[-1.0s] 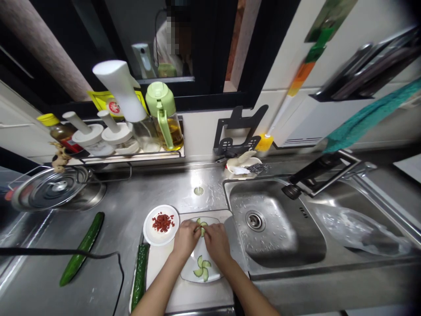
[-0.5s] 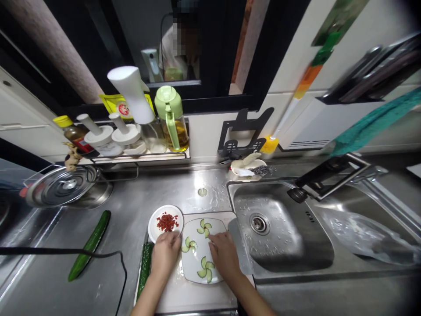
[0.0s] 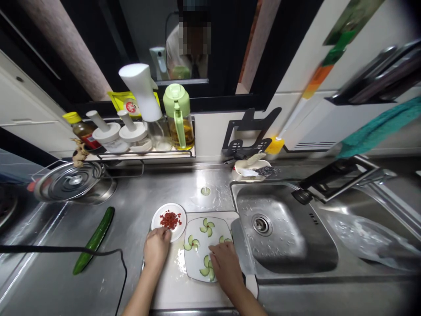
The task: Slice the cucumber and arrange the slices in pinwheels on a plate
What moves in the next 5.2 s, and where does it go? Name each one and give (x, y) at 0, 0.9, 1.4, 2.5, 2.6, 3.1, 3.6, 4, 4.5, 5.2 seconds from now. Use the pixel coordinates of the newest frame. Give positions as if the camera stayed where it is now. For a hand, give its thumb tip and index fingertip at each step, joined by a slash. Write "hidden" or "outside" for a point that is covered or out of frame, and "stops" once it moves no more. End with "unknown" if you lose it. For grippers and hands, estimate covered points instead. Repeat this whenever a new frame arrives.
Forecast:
left hand: (167, 231)/(168, 231) (165, 234)/(167, 234) (181, 238)/(183, 240) (224, 247)/(227, 252) (224, 247)/(227, 252) (224, 246)/(226, 251) (223, 246)/(226, 248) (211, 245)/(215, 243) (161, 234)/(162, 231) (165, 235)/(167, 234)
right hand: (214, 253)/(208, 249) (215, 257)/(209, 253) (223, 260)/(217, 256) (234, 261)/(227, 253) (234, 261)/(226, 252) (233, 260)/(226, 250) (233, 260)/(226, 252) (233, 262)/(227, 259) (221, 268)/(216, 268) (222, 269)/(216, 268)

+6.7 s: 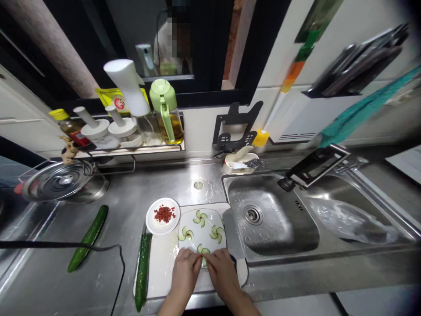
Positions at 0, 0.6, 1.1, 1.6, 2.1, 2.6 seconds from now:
left hand: (199, 255)/(203, 257) (199, 257)/(202, 256) (199, 256)/(202, 256) (197, 256)/(199, 256) (182, 253)/(176, 246) (187, 252)/(184, 245)
right hand: (211, 262)/(203, 257) (211, 261)/(204, 256) (211, 260)/(204, 256) (214, 261)/(207, 256) (228, 251)/(227, 238) (227, 247)/(223, 236)

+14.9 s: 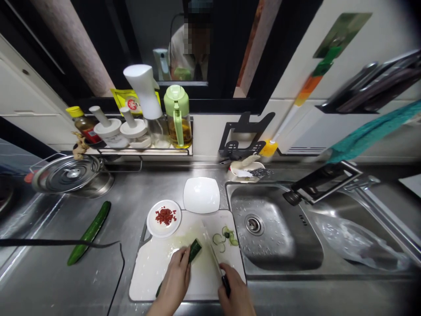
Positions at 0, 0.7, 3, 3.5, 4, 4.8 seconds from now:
cucumber with a cut end: (179, 267) (178, 276) stops
black-handled cleaver: (214, 257) (206, 255) hidden hidden (203, 270) (197, 260)
left hand: (185, 265)/(192, 246) (191, 265)/(196, 250) (194, 264)/(198, 255) stops
right hand: (226, 286)/(218, 264) (219, 275)/(213, 266) unknown

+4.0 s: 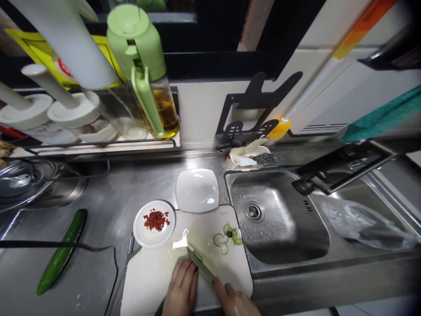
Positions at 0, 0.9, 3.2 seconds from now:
black-handled cleaver: (205, 269) (198, 260) (205, 270)
right hand: (233, 300)/(212, 278) (221, 282)/(206, 265) (234, 303)/(216, 283)

